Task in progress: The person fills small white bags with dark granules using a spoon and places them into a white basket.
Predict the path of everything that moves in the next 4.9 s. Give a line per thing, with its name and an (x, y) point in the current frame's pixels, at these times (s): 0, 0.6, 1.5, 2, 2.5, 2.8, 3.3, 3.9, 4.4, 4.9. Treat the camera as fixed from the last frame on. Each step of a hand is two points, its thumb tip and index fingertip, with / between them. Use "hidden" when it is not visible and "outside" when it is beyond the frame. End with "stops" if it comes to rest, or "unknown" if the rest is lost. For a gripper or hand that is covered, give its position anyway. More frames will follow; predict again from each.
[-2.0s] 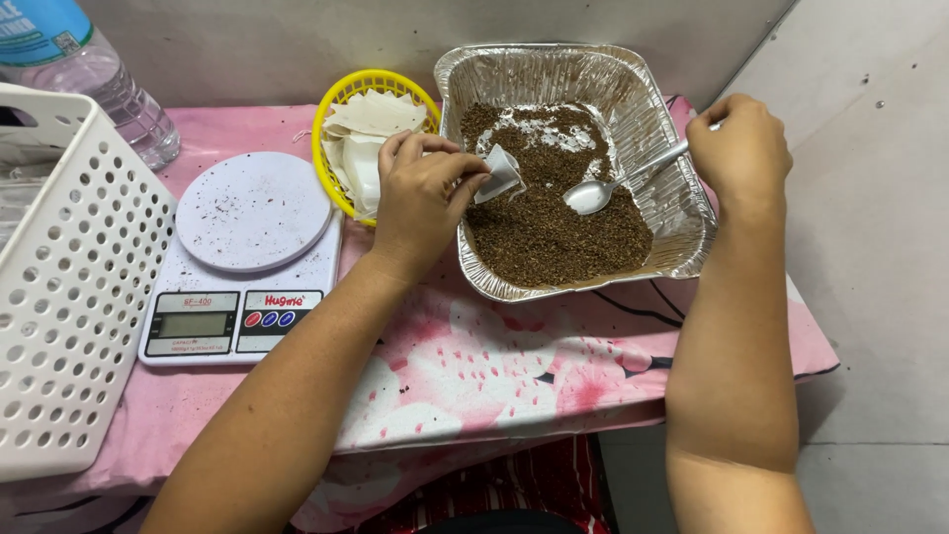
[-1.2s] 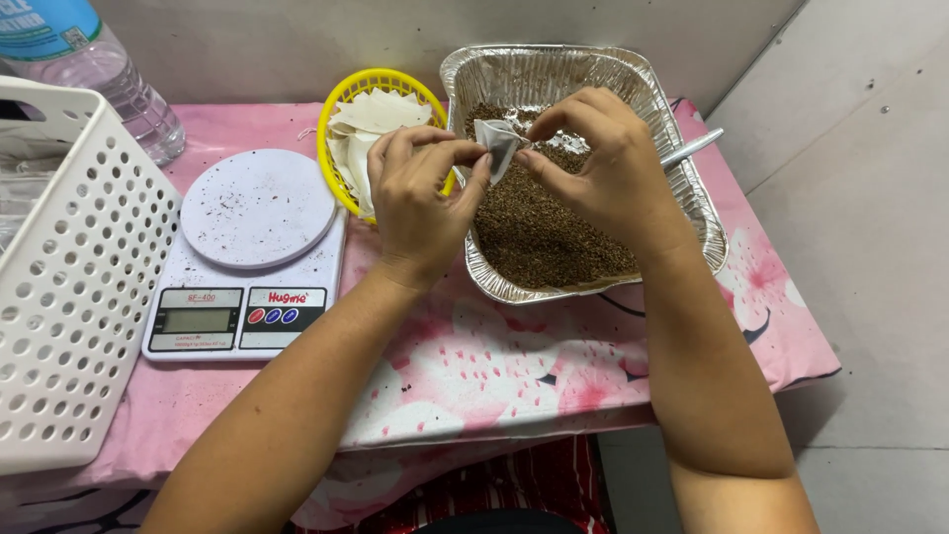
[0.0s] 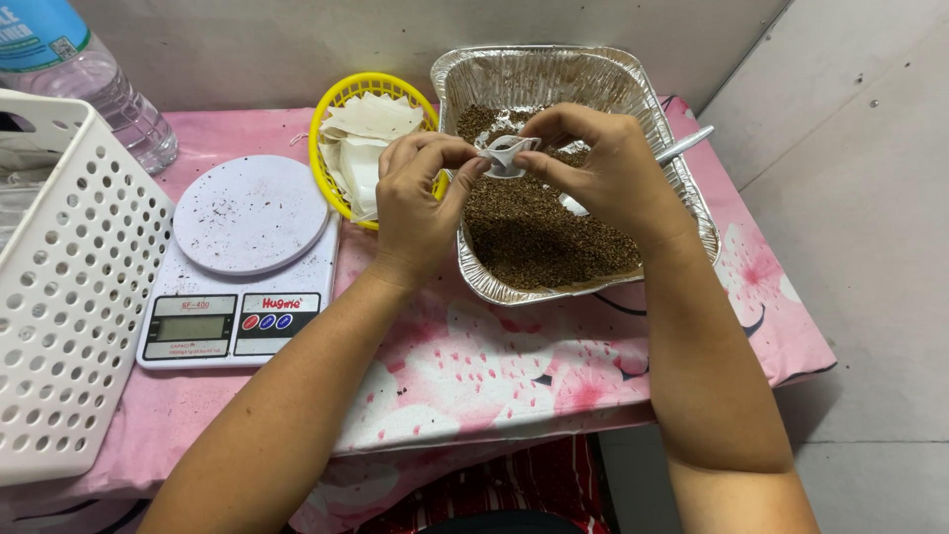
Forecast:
left hand: (484, 159)/(478, 159) (487, 161)/(478, 156) (486, 161)/(480, 167) (492, 168)/(480, 157) (480, 161)/(470, 157) (478, 164)/(470, 158) (492, 168)/(477, 145) (499, 176)/(486, 166) (499, 172)/(493, 168) (506, 185)/(497, 179)
right hand: (516, 162)/(521, 142) (529, 147)/(532, 151) (535, 150)/(534, 154) (532, 153)/(538, 148) (542, 147)/(535, 81) (521, 175)/(519, 71) (510, 176)/(508, 160) (500, 193)/(497, 171) (494, 174)/(500, 169) (505, 165)/(510, 170)

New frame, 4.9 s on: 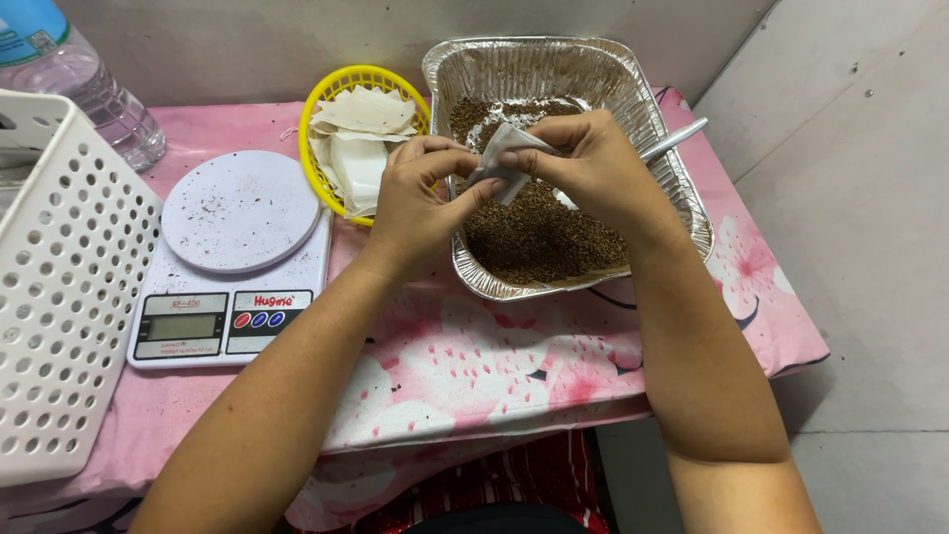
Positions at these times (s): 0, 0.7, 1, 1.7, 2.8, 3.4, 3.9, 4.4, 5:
small white bag with granules: (506, 162) (331, 189) outside outside hidden hidden hidden hidden hidden
empty white bag: (359, 168) (359, 168) (359, 168) (359, 168) (359, 168) (359, 168) (359, 168) (378, 167) (374, 171)
left hand: (496, 178)/(487, 172) (321, 201)/(319, 190) outside outside outside (148, 254)/(84, 181) (372, 154)/(363, 141) (396, 188)/(388, 170) (383, 201)/(375, 187)
right hand: (493, 158)/(499, 163) (333, 180)/(327, 169) (11, 233)/(16, 218) outside outside (268, 177)/(217, 110) (467, 151)/(445, 123) (449, 163)/(435, 151) (428, 181)/(421, 184)

